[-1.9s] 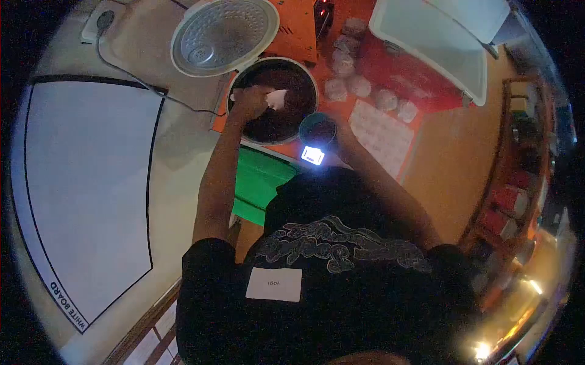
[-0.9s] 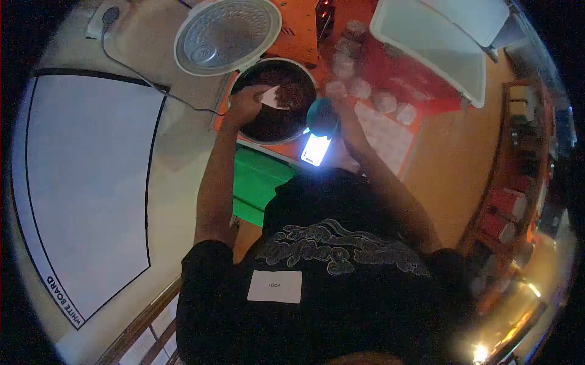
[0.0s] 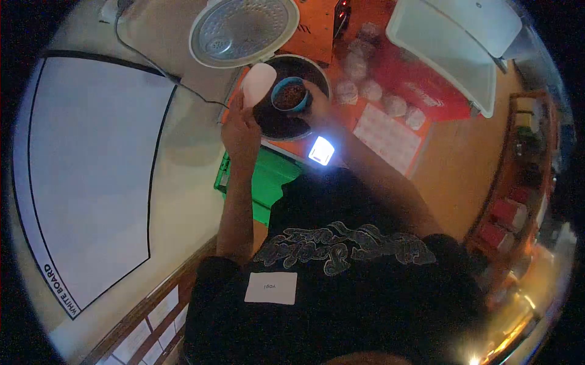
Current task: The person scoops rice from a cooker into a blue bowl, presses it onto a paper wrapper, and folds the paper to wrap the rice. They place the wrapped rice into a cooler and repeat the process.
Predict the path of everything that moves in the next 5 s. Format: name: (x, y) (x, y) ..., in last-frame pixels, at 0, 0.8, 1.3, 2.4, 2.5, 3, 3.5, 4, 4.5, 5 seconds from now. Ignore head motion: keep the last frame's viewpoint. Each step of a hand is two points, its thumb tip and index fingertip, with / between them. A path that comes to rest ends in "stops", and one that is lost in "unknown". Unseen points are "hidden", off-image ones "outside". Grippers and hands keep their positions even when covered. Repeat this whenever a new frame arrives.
pale pink rice paddle: (254, 89) (248, 93) (262, 96) (299, 126) (300, 124) (261, 100) (281, 96) (284, 99) (284, 104) (251, 103)
small blue bowl: (290, 95) (271, 100) (289, 109) (337, 128) (337, 129) (337, 129) (337, 129) (335, 132) (337, 130) (298, 101)
left hand: (251, 111)/(245, 94) (288, 111)/(243, 91) (305, 125)/(254, 95) (287, 137)/(290, 129) (289, 136)/(292, 127) (259, 101)/(259, 89) (275, 100)/(282, 87) (279, 108)/(286, 93) (283, 110)/(288, 95) (251, 110)/(251, 92)
right hand: (308, 80)/(293, 83) outside/(308, 315) (329, 90)/(316, 83) (349, 112)/(331, 115) (353, 108)/(331, 114) (352, 110)/(331, 114) (349, 110)/(330, 114) (346, 113)/(328, 118) (349, 111)/(331, 116) (308, 83)/(300, 88)

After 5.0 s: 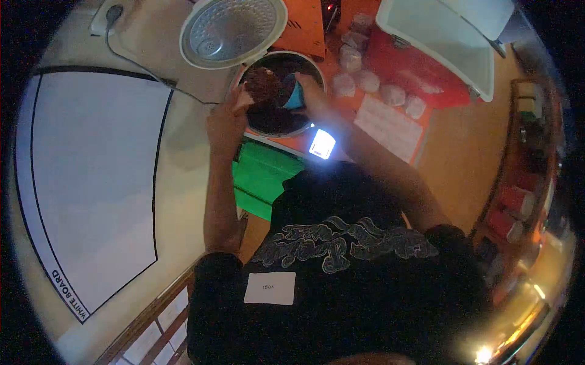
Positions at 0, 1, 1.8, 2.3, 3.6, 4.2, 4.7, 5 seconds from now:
pale pink rice paddle: (243, 99) (276, 107) (245, 91) (264, 91) (268, 93) (268, 93) (244, 92) (260, 99)
small blue bowl: (292, 93) (288, 104) (279, 82) (284, 82) (287, 87) (283, 87) (319, 79) (396, 131)
left hand: (244, 106)/(243, 88) (265, 122)/(267, 112) (240, 110)/(242, 101) (256, 109)/(256, 95) (257, 119)/(260, 106) (264, 112)/(262, 99) (239, 108)/(241, 96) (272, 103)/(265, 88)
right hand: (300, 73)/(292, 80) (292, 81)/(281, 93) (295, 57)/(273, 66) (294, 63)/(277, 62) (294, 63)/(278, 72) (289, 66)/(275, 67) (331, 69)/(308, 64) (419, 126)/(395, 115)

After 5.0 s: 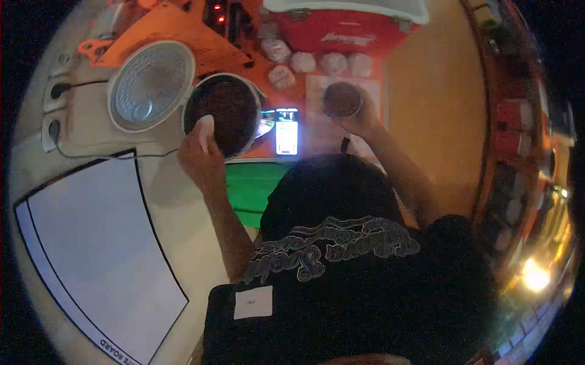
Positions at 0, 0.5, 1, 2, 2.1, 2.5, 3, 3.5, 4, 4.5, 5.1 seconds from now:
small blue bowl: (342, 99) (346, 117) (338, 120) (344, 123) (344, 122) (345, 126) (346, 123) (284, 75) stops
printed paper rice wrapper: (336, 122) (336, 122) (336, 122) (336, 122) (336, 122) (336, 122) (336, 122) (336, 122) (349, 123) (352, 130) (355, 132)
left hand: (207, 134)/(196, 125) (340, 140)/(331, 113) (338, 143)/(329, 113) (344, 133)/(352, 112) (343, 134)/(351, 113) (348, 140)/(354, 119) (346, 133)/(352, 114) (297, 82)/(281, 67) (333, 138)/(331, 130) (335, 136)/(335, 132) (340, 130)/(335, 128)
right hand: (363, 84)/(334, 85) (345, 119)/(350, 104) (338, 131)/(336, 110) (365, 143)/(366, 135) (362, 142)/(361, 130) (359, 141)/(358, 107) (358, 140)/(359, 106) (362, 151)/(361, 142) (365, 139)/(362, 134) (372, 136)/(370, 133) (373, 135)/(373, 133)

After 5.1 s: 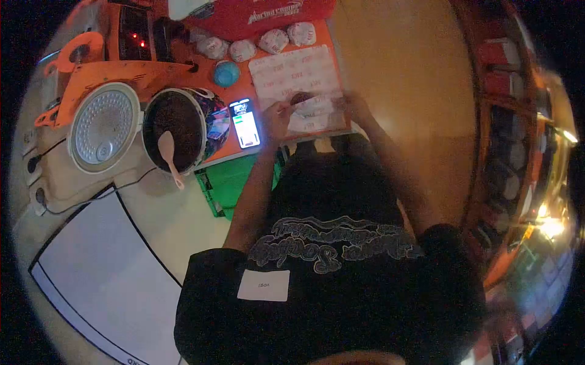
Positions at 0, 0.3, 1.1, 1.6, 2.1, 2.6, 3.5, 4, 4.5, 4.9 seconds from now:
printed paper rice wrapper: (305, 107) (309, 103) (299, 105) (299, 101) (306, 114) (306, 114) (295, 120) (306, 118) (304, 111) (303, 112)
left hand: (293, 109)/(288, 108) (295, 109)/(289, 109) (281, 129)/(261, 116) (283, 77)/(276, 66) (299, 120)/(296, 114) (296, 126)/(293, 123) (255, 110)/(245, 108) (297, 126)/(293, 119) (293, 113)/(286, 109) (287, 109)/(279, 104)
right hand: (333, 104)/(334, 101) (322, 129)/(316, 115) (320, 132)/(312, 109) (318, 130)/(310, 112) (315, 137)/(309, 117) (353, 82)/(355, 76) (310, 122)/(304, 112) (319, 114)/(320, 110) (318, 104)/(321, 100) (315, 92)/(319, 86)

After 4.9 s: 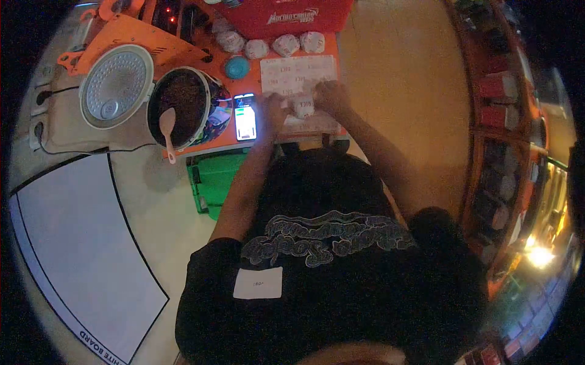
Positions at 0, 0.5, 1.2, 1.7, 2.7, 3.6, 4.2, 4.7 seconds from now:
printed paper rice wrapper: (303, 106) (303, 108) (299, 107) (276, 141) (255, 227) outside outside outside
left hand: (288, 107)/(282, 101) (295, 121)/(291, 113) (291, 116)/(284, 109) (278, 149)/(273, 148) (269, 191)/(247, 194) (265, 116)/(262, 107) (268, 104)/(266, 99) (221, 95)/(217, 89)
right hand: (316, 94)/(321, 90) (317, 112)/(320, 108) (311, 95)/(308, 95) (279, 132)/(275, 133) (262, 219)/(256, 222) outside outside outside

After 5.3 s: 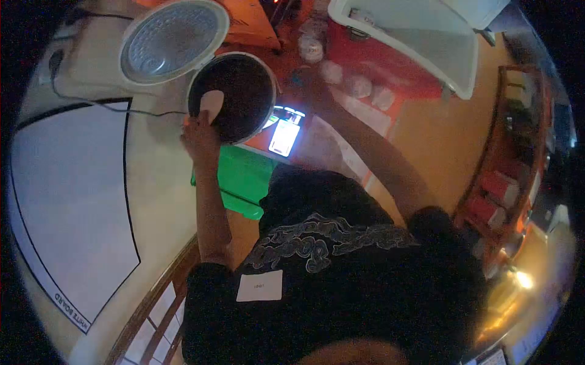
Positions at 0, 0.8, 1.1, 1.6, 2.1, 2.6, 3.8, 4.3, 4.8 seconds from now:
pale pink rice paddle: (209, 108) (222, 86) (230, 73) (204, 94) (214, 96) (224, 98) (193, 101) (187, 92) (224, 79)
small blue bowl: (298, 79) (282, 140) (276, 141) (278, 137) (277, 136) (276, 135) (230, 97) (235, 92) (273, 124)
left hand: (210, 126)/(205, 115) (213, 95)/(211, 97) (219, 79)/(217, 82) (189, 93)/(189, 94) (199, 98)/(204, 89) (214, 105)/(220, 93) (185, 111)/(187, 97) (174, 110)/(172, 94) (214, 81)/(213, 73)
right hand: (292, 83)/(293, 77) (283, 133)/(273, 127) (275, 144)/(275, 117) (276, 144)/(276, 118) (278, 142)/(274, 112) (276, 144)/(276, 113) (228, 91)/(231, 73) (232, 85)/(232, 74) (284, 105)/(264, 116)

